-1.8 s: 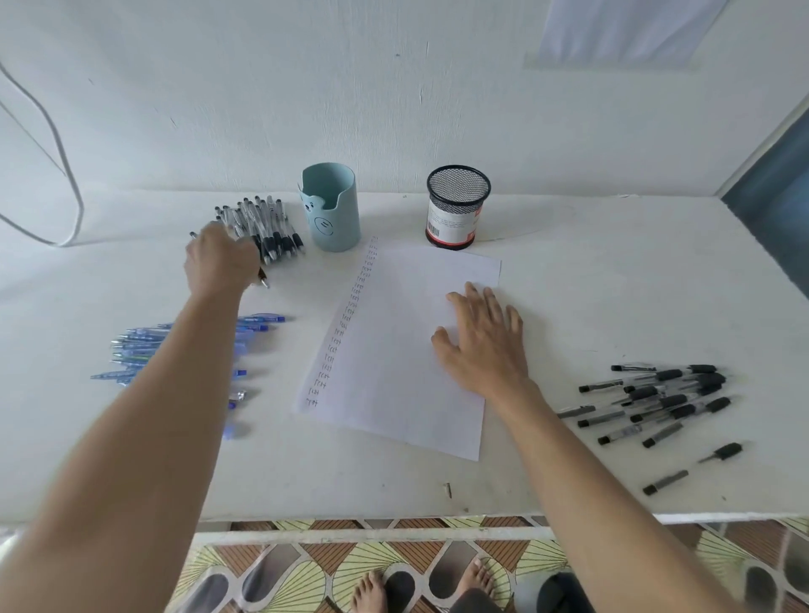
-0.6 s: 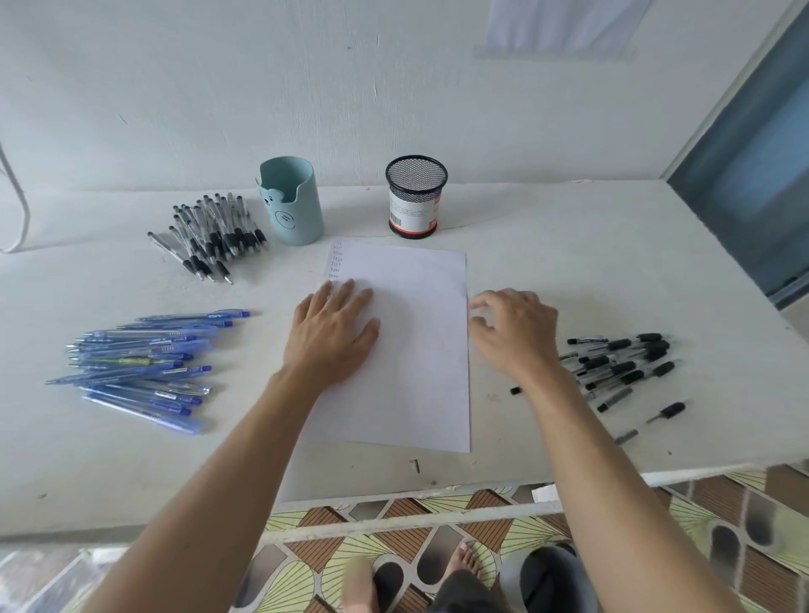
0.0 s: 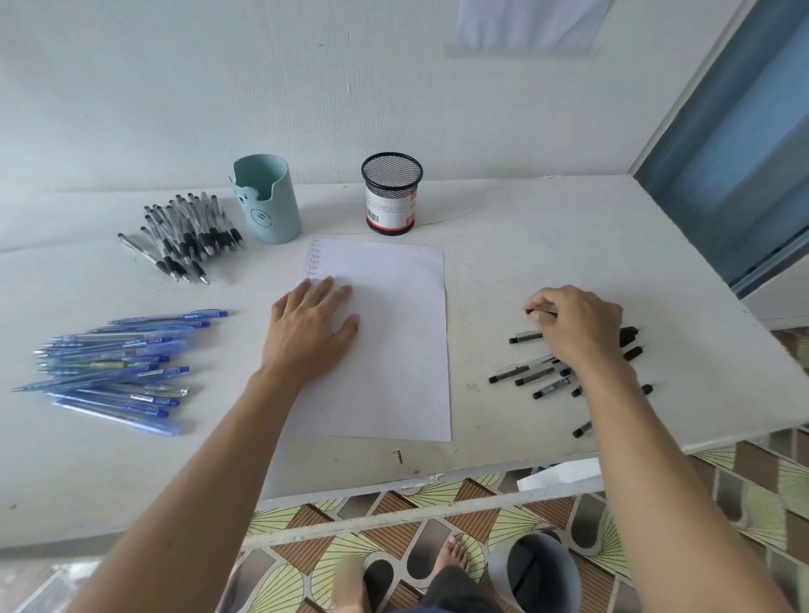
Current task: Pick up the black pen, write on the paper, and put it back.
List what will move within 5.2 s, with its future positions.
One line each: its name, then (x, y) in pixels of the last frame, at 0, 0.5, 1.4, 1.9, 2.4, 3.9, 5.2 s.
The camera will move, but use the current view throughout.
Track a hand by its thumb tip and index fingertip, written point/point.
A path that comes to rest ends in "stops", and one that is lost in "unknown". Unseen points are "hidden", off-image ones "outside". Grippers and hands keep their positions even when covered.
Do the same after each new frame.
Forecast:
white paper sheet: (373, 339) (373, 339) (373, 339) (371, 331) (350, 366) (351, 376) (351, 376)
black grip pen: (556, 315) (391, 342) (316, 305) (256, 302) (269, 299) (305, 226) (312, 229)
left hand: (353, 315)/(345, 285) (314, 310)/(327, 285) (306, 273)/(325, 285) (234, 243)/(249, 304) (299, 280)/(307, 264) (321, 244)/(310, 244) (325, 243)/(315, 242)
right hand: (535, 311)/(527, 308) (377, 295)/(379, 291) (385, 326)/(413, 278) (388, 319)/(411, 283) (392, 321)/(404, 312) (381, 313)/(389, 271) (378, 312)/(387, 273)

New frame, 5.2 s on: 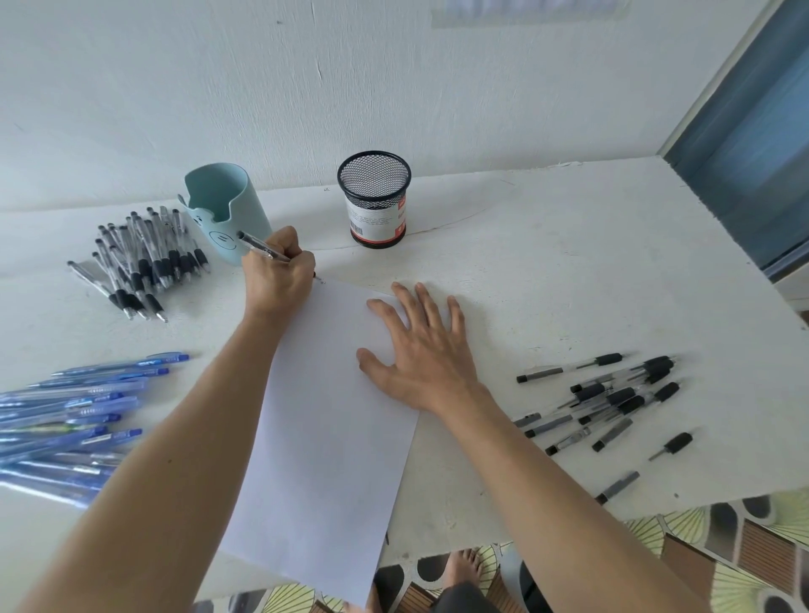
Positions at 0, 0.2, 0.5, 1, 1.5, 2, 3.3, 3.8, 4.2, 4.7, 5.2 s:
black grip pen: (278, 255) (261, 258) (238, 255) (183, 260) (120, 281) hidden hidden hidden hidden hidden hidden
black grip pen: (571, 368) (571, 368) (571, 368) (571, 368) (571, 368) (571, 368) (357, 353) (339, 353) (266, 291) (268, 270) (268, 245)
left hand: (299, 266)/(286, 267) (284, 250)/(279, 248) (236, 223)/(246, 233) (164, 230)/(198, 250) (130, 253)/(130, 270) (326, 302)/(317, 272) (308, 310)/(316, 292) (348, 321)/(327, 342) (258, 240)/(279, 278) (247, 236)/(246, 278) (266, 216)/(304, 242)
right hand: (362, 348)/(373, 298) (347, 340)/(373, 299) (347, 340)/(373, 300) (345, 338)/(355, 295) (346, 337)/(356, 295) (351, 336)/(358, 297) (351, 302)/(354, 301) (401, 312)/(395, 276) (386, 335)/(380, 296) (387, 339)/(391, 296) (378, 343)/(370, 300)

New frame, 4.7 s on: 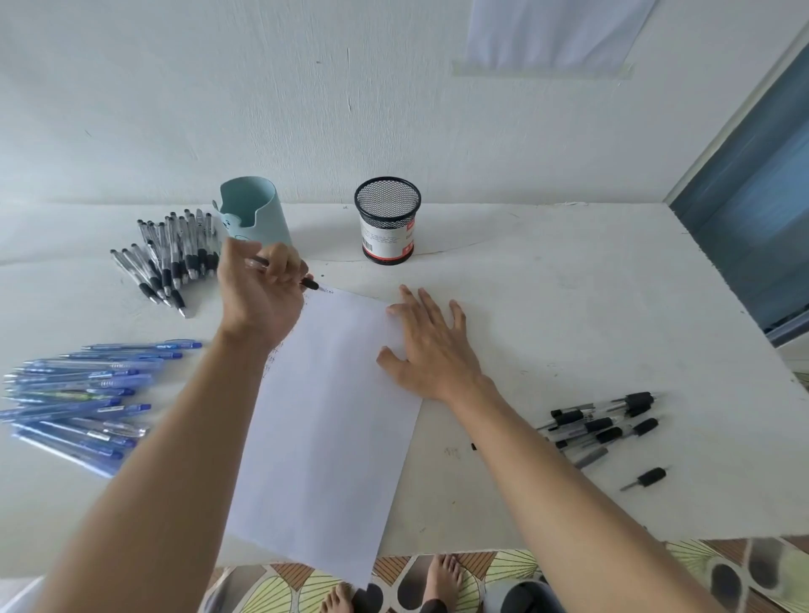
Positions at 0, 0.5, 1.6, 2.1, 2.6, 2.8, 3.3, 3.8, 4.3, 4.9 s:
black grip pen: (281, 272) (285, 251) (281, 266) (285, 266) (281, 268) (260, 266) (207, 279) (156, 266) hidden hidden
left hand: (266, 241)/(261, 278) (286, 226)/(317, 251) (299, 290)/(284, 288) (302, 289)/(288, 287) (300, 287)/(288, 288) (278, 263)/(277, 254) (197, 241)/(200, 274) (162, 257)/(139, 258) (358, 326)/(352, 296) (357, 327)/(351, 297)
right hand: (383, 347)/(392, 309) (375, 350)/(372, 310) (374, 346)/(371, 305) (373, 346)/(371, 304) (373, 347)/(371, 303) (373, 348)/(371, 303) (373, 346)/(371, 304) (374, 348)/(373, 301) (386, 323)/(378, 301) (500, 458)/(498, 426)

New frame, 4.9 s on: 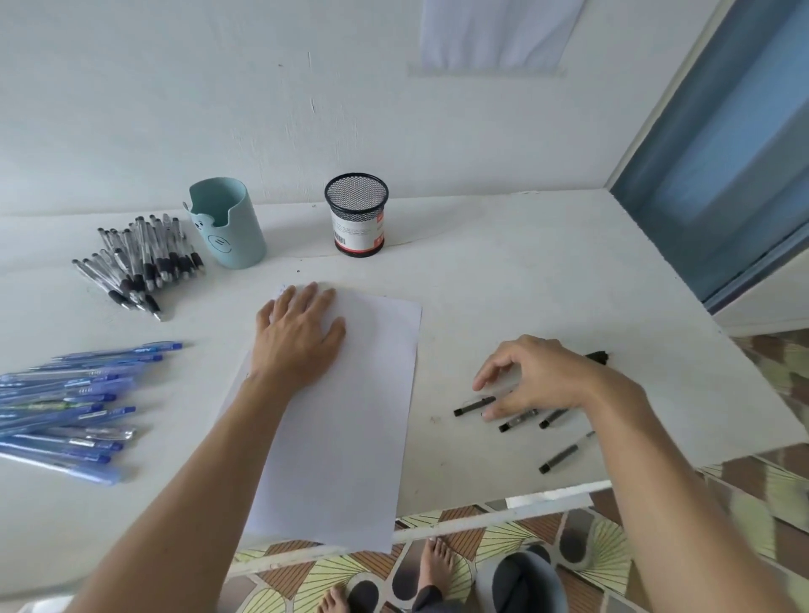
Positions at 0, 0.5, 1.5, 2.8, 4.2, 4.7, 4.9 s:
black grip pen: (496, 398) (422, 337) (324, 337) (262, 257) (267, 263) (269, 263) (247, 262)
left hand: (336, 316)/(327, 289) (336, 317)/(328, 291) (329, 319)/(319, 337) (303, 261)/(291, 262) (288, 287)/(270, 286) (288, 288)/(274, 284) (280, 283)/(265, 283)
right hand: (481, 419)/(476, 392) (404, 345)/(407, 331) (378, 315)/(376, 282) (370, 323)/(361, 297) stops

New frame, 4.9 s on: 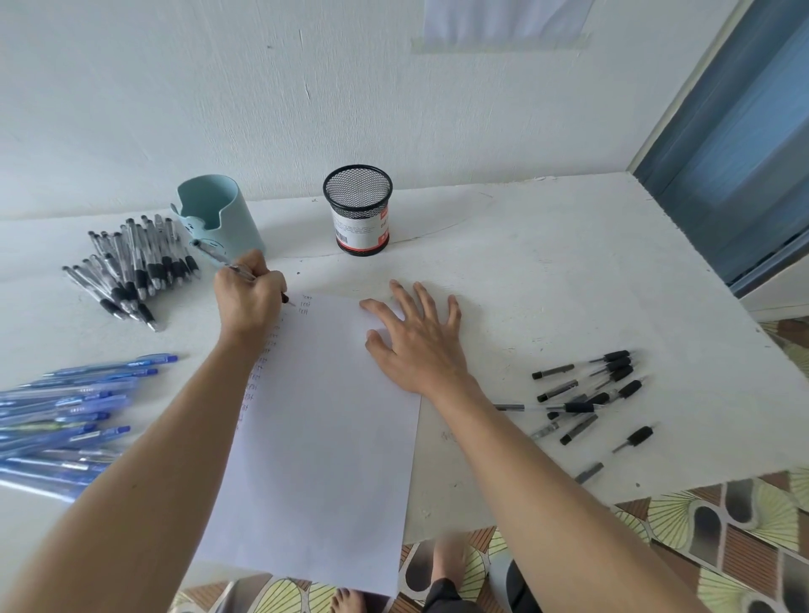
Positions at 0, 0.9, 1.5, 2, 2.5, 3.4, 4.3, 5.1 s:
black grip pen: (240, 269) (150, 292) (84, 294) (79, 313) stops
black grip pen: (544, 407) (544, 407) (544, 407) (544, 407) (544, 407) (380, 373) (344, 379) (255, 283)
left hand: (278, 289)/(262, 290) (140, 255)/(173, 287) (99, 278)/(81, 286) (314, 314)/(309, 282) (328, 324)/(316, 293) (327, 324)/(315, 294) (356, 343)/(320, 364) (206, 232)/(256, 277)
right hand: (374, 329)/(366, 300) (374, 330)/(365, 301) (375, 330)/(367, 300) (375, 330)/(367, 302) (432, 361)/(434, 355) (372, 327)/(377, 327) (405, 324)/(407, 287) (393, 326)/(406, 287)

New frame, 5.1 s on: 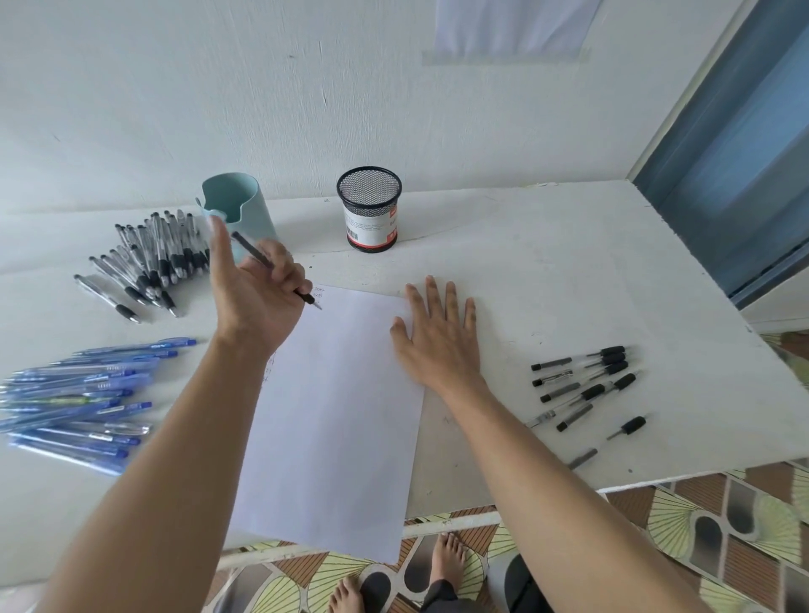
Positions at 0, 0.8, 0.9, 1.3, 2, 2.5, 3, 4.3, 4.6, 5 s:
black grip pen: (274, 269) (268, 268) (269, 267) (271, 268) (275, 268) (272, 269) (215, 292) hidden hidden hidden
black grip pen: (579, 358) (579, 358) (579, 358) (579, 358) (579, 358) (579, 358) (579, 358) (579, 358) (564, 350) (545, 339)
left hand: (232, 221)/(275, 264) (295, 291)/(281, 292) (294, 291)/(280, 290) (292, 291)/(276, 291) (297, 292)/(283, 292) (299, 290)/(283, 289) (198, 262)/(223, 259) (362, 322)/(355, 291) stops
right hand: (400, 318)/(412, 282) (400, 318)/(414, 281) (400, 317)/(414, 281) (399, 319)/(413, 282) (399, 319)/(413, 282) (400, 318)/(414, 281) (396, 319)/(413, 283) (427, 315)/(421, 295) (530, 358)/(522, 356) (513, 341)/(511, 338)

